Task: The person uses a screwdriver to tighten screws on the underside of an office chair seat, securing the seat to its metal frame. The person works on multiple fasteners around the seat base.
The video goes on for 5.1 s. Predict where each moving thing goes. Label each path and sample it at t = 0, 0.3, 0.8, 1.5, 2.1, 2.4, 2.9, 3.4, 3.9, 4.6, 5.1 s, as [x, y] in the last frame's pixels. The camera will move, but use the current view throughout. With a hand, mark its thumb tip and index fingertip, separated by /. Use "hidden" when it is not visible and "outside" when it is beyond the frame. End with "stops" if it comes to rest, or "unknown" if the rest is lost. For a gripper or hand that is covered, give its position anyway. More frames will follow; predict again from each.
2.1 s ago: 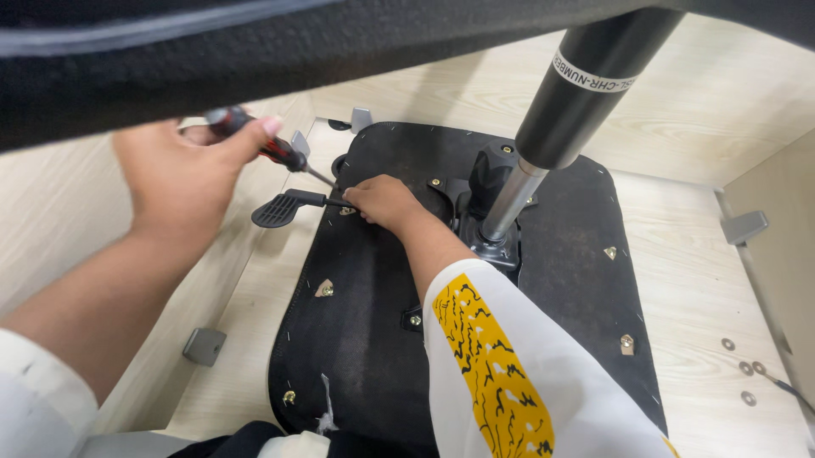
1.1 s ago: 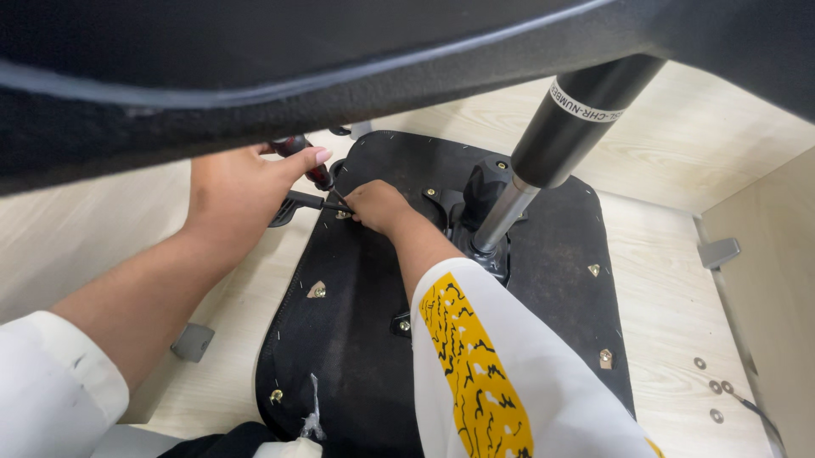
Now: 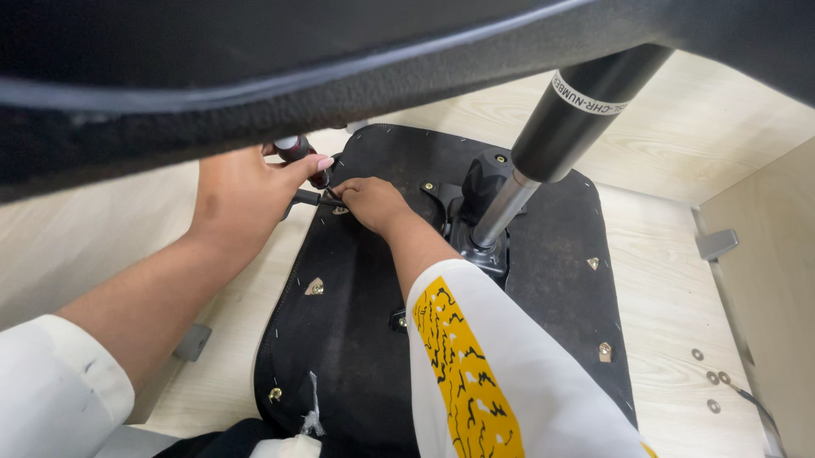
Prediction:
red and black screwdriver: [306, 163] [306, 157] [313, 156] [314, 143] [310, 136] [319, 150] [324, 153] [321, 146] [316, 140] [326, 163] [331, 164]
left hand: [327, 160]/[313, 142] [322, 155]/[309, 152] [307, 152]/[312, 106] [308, 120]/[305, 111] [306, 110]/[315, 101] [325, 130]/[329, 117] [327, 131]/[326, 126] [337, 137]/[329, 131] [326, 131]/[327, 121] [331, 140]/[327, 134] [334, 146]/[328, 145]
right hand: [348, 193]/[334, 193] [348, 195]/[335, 196] [327, 188]/[324, 175] [312, 177]/[322, 145] [310, 164]/[318, 139] [306, 175]/[322, 145] [313, 172]/[320, 146] [317, 175]/[323, 153] [313, 167]/[319, 149] [314, 173]/[322, 155] [313, 175]/[324, 152]

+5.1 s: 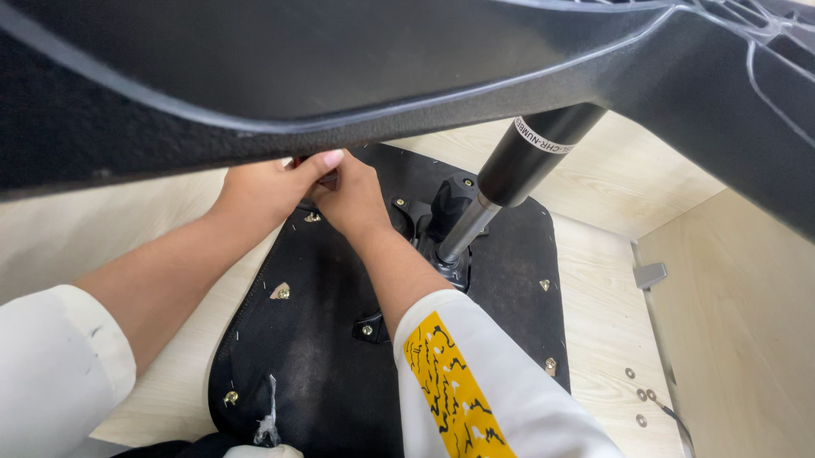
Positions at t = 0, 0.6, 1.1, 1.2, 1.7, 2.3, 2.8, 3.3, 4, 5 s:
red and black screwdriver: [323, 177] hidden hidden hidden hidden hidden hidden hidden [273, 197] [252, 193]
left hand: [330, 160]/[323, 159] [259, 223]/[269, 220] [216, 209]/[230, 208] [215, 209]/[228, 208] [214, 208]/[227, 210] [211, 207]/[224, 213] [214, 197]/[227, 205] [199, 186]/[225, 198] [246, 193]/[261, 196] [250, 171]/[251, 191]
right hand: [304, 186]/[317, 165] [324, 197]/[326, 206] [333, 210]/[328, 201] [332, 210]/[327, 197] [305, 211]/[335, 226] [322, 227]/[331, 223] [324, 220]/[332, 221] stops

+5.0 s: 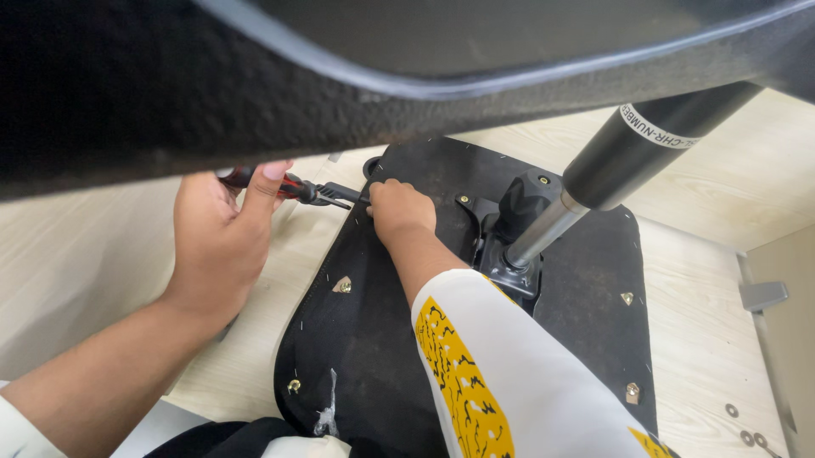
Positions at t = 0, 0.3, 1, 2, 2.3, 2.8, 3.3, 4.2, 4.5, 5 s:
red and black screwdriver: [285, 187] [292, 187] [293, 192] [295, 188] [320, 160] [333, 180] [335, 175] [327, 171] [340, 174] [335, 156]
left hand: [283, 162]/[285, 184] [281, 166]/[289, 173] [289, 171]/[274, 168] [290, 163]/[278, 163] [292, 153]/[304, 153] [332, 159]/[338, 159] [346, 159]/[319, 191] [327, 148]/[330, 165] [333, 152]/[339, 172] [353, 130]/[331, 128]
right hand: [371, 209]/[377, 205] [369, 214]/[374, 201] [375, 211]/[372, 205] [365, 212]/[378, 207] [356, 223]/[362, 204] [334, 210]/[350, 191] [329, 200]/[350, 196] [362, 204]/[364, 207] [376, 207]/[374, 218] [421, 195]/[405, 194]

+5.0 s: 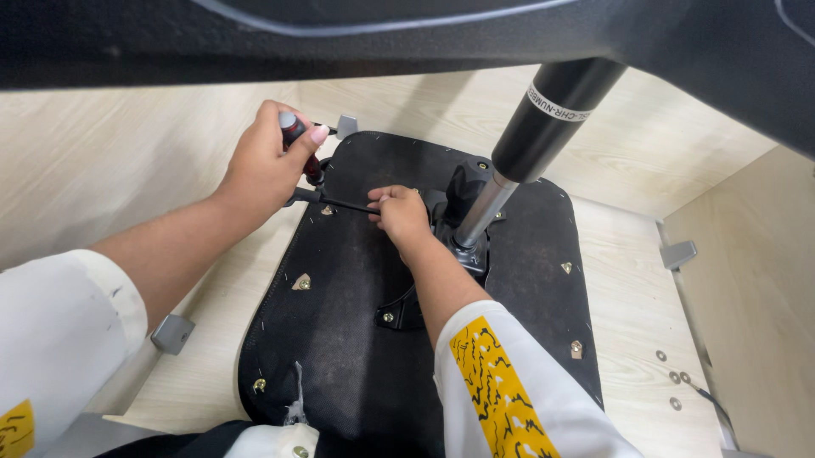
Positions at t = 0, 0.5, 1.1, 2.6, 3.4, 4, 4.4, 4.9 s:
red and black screwdriver: [307, 155] [309, 152] [338, 150] [328, 154] [337, 154] [329, 150] stops
left hand: [323, 131]/[302, 131] [327, 132]/[304, 129] [342, 144]/[341, 129] [329, 141]/[337, 124] [338, 143]/[336, 117] [351, 148]/[342, 118] [334, 140]/[335, 118] [336, 150]/[340, 133]
right hand: [385, 196]/[370, 196] [382, 199]/[369, 201] [323, 171]/[340, 144] [314, 171]/[330, 132] [324, 169]/[335, 143] [322, 169]/[331, 147] [316, 174]/[322, 143] [311, 176]/[322, 140]

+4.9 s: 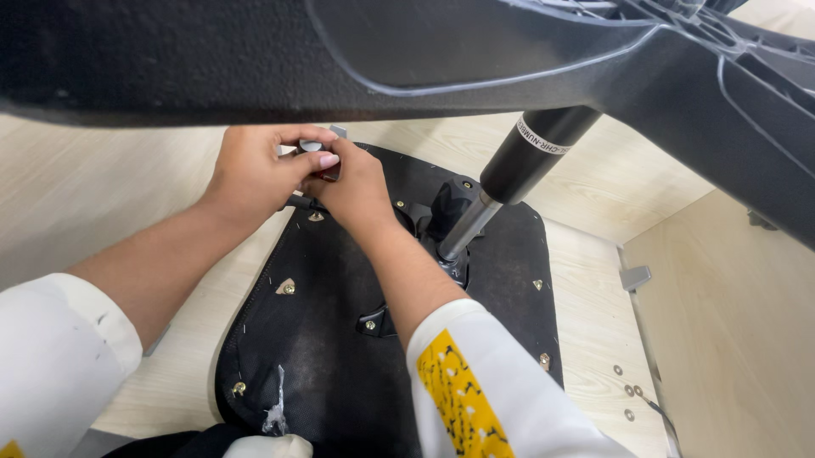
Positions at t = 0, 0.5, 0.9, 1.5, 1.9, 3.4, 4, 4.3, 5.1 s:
red and black screwdriver: [320, 163] [322, 164] [322, 166] [317, 171] [323, 163] [315, 165] [324, 165] [312, 170] [331, 190]
left hand: [330, 158]/[334, 141] [321, 156]/[325, 135] [321, 161]/[337, 143] [322, 157]/[319, 154] [327, 166]/[315, 165] [325, 164]/[330, 148] [335, 163]/[331, 146] [308, 156]/[312, 149] [333, 182]/[320, 160]
right hand: [302, 182]/[315, 147] [301, 174]/[328, 167] [309, 188]/[323, 166] [305, 176]/[318, 170] [315, 188]/[323, 167] [310, 183]/[322, 176] [309, 187]/[324, 168] [298, 178]/[312, 172] [303, 200]/[312, 173]

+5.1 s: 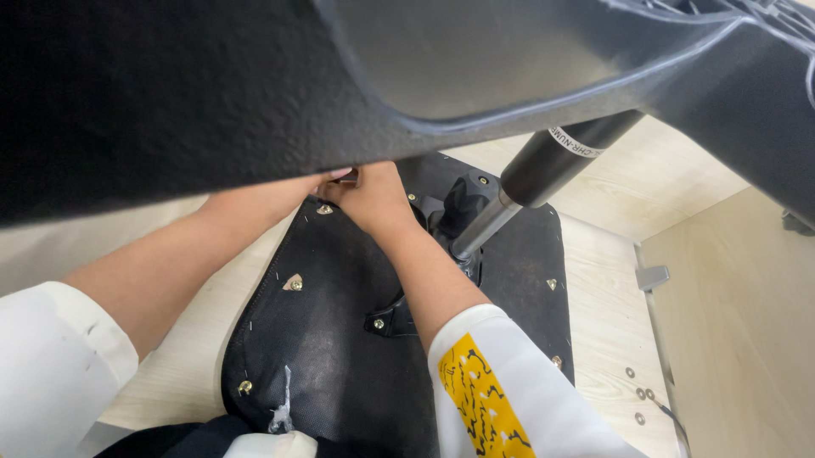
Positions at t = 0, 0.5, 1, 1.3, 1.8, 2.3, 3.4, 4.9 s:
red and black screwdriver: [341, 177] [320, 162] [331, 179] [328, 168] [324, 168] [322, 172] [328, 156] [319, 157]
left hand: [344, 168]/[331, 145] [315, 152]/[320, 150] [333, 166]/[329, 149] [331, 165]/[333, 145] [334, 161]/[330, 153] [321, 156]/[319, 150] [333, 148]/[332, 125] [317, 140]/[321, 129]
right hand: [312, 186]/[322, 158] [307, 170]/[327, 171] [311, 185]/[330, 168] [320, 176]/[330, 166] [321, 181]/[322, 163] [315, 177]/[326, 165] [316, 166]/[333, 148] [304, 174]/[326, 157]

